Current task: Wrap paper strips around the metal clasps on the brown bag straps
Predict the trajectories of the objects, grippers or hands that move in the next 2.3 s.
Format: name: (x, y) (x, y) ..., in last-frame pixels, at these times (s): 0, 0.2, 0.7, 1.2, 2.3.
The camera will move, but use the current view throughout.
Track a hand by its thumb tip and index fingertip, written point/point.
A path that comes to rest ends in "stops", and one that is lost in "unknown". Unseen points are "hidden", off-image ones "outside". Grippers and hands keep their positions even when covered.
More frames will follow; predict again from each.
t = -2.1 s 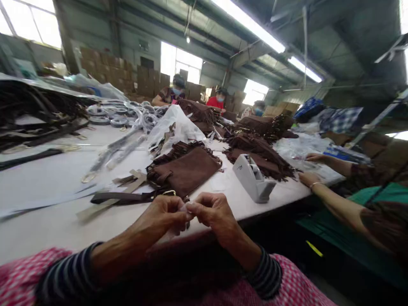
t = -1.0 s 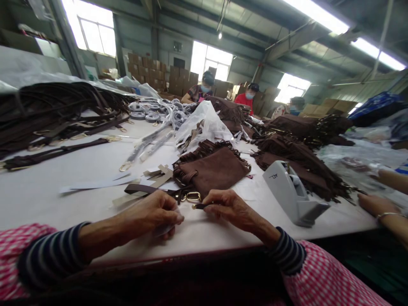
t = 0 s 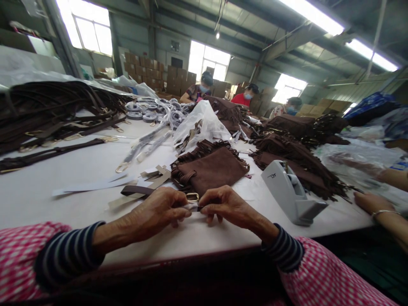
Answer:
short translucent paper sleeve: (188, 208) (196, 207) (199, 211) (196, 213) (189, 200)
left hand: (192, 211)/(188, 220) (200, 209)/(194, 218) (213, 209)/(202, 218) (202, 208)/(194, 215) (195, 207)/(187, 209)
right hand: (201, 212)/(200, 209) (202, 212)/(198, 202) (214, 209)/(210, 202) (209, 207)/(205, 200) (201, 204)/(196, 197)

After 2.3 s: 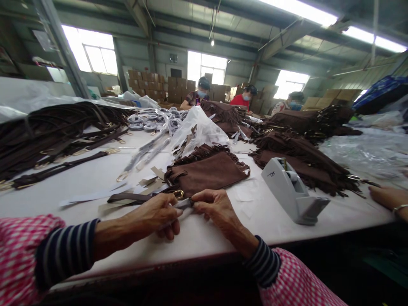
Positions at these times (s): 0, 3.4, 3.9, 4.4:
brown fringed bag: (209, 173) hidden hidden (202, 178)
piece of clear tape: hidden hidden (325, 194) (327, 226)
right hand: (195, 207)/(191, 201) (330, 192)/(324, 199) (324, 194)/(333, 198) (316, 219)/(331, 230)

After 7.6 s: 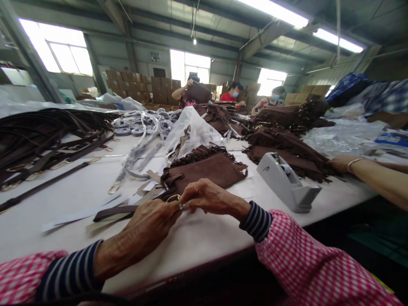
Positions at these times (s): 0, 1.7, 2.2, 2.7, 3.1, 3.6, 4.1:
brown fringed bag: (205, 173) (191, 176) (192, 176) (195, 169) (196, 165) (196, 164) (187, 172)
brown wrist strap with gold clasp: (124, 211) hidden hidden (168, 222) stops
short translucent paper sleeve: (180, 206) (186, 226) stops
right hand: (184, 208)/(182, 207) (216, 182)/(211, 181) (242, 173)/(238, 175) (236, 175)/(234, 178) (237, 173)/(235, 175) (240, 167)/(239, 167) (225, 160)/(224, 160)

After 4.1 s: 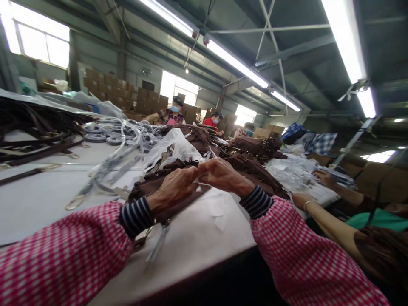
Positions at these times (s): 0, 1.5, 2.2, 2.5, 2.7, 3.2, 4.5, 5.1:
brown fringed bag: (167, 189) (177, 189) stops
brown wrist strap with gold clasp: (140, 241) (101, 262) (101, 254) (98, 258) (99, 256) (96, 264) (106, 271) (82, 291)
left hand: (202, 185)/(199, 183) outside outside outside outside (16, 301)/outside (130, 244)/(131, 249) (137, 235)/(139, 232)
right hand: (203, 180)/(202, 180) (99, 267)/(101, 267) (103, 258)/(98, 257) (96, 262)/(99, 265) (96, 259)/(100, 264) (91, 270)/(99, 274) (158, 228)/(147, 227) (153, 232)/(138, 232)

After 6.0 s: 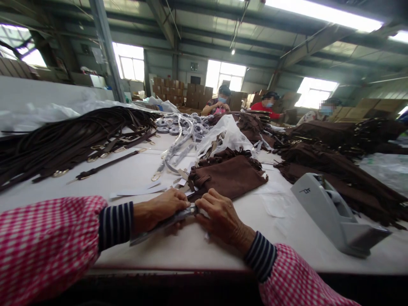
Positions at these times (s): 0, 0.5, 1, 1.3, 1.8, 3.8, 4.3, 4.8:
brown wrist strap with gold clasp: (163, 225) (185, 210) (186, 212) (188, 213) (189, 205) hidden hidden (166, 232)
long translucent paper sleeve: (159, 227) (186, 211) (186, 212) (188, 213) (189, 205) hidden hidden (173, 227)
piece of clear tape: hidden hidden hidden hidden hidden (371, 217) (398, 250) (376, 255)
left hand: (194, 207)/(188, 212) (192, 205)/(182, 211) (191, 202)/(186, 212) (182, 208)/(185, 216) (178, 212)/(185, 222) unknown
right hand: (197, 213)/(198, 212) (193, 213)/(191, 217) (190, 214)/(193, 216) (190, 217)/(193, 216) (191, 220)/(193, 215) (372, 217)/(372, 221) (407, 244)/(402, 253) (362, 247)/(376, 263)

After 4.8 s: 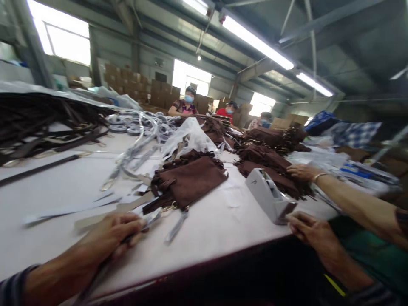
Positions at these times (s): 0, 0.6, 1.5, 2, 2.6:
brown wrist strap with gold clasp: (118, 251) (114, 263) (128, 240) (123, 257) (123, 249)
long translucent paper sleeve: (127, 242) (105, 277) (124, 250) (114, 277) (114, 269)
piece of clear tape: (288, 218) (149, 220) (152, 217) (151, 220) (159, 204)
left hand: (152, 219)/(140, 235) (151, 217)/(147, 232) (158, 214)/(151, 226) (156, 214)/(148, 225) (151, 217)/(147, 231)
right hand: (281, 216)/(288, 224) (149, 215)/(158, 223) (155, 214)/(160, 221) (155, 221)/(155, 224) (161, 206)/(165, 209)

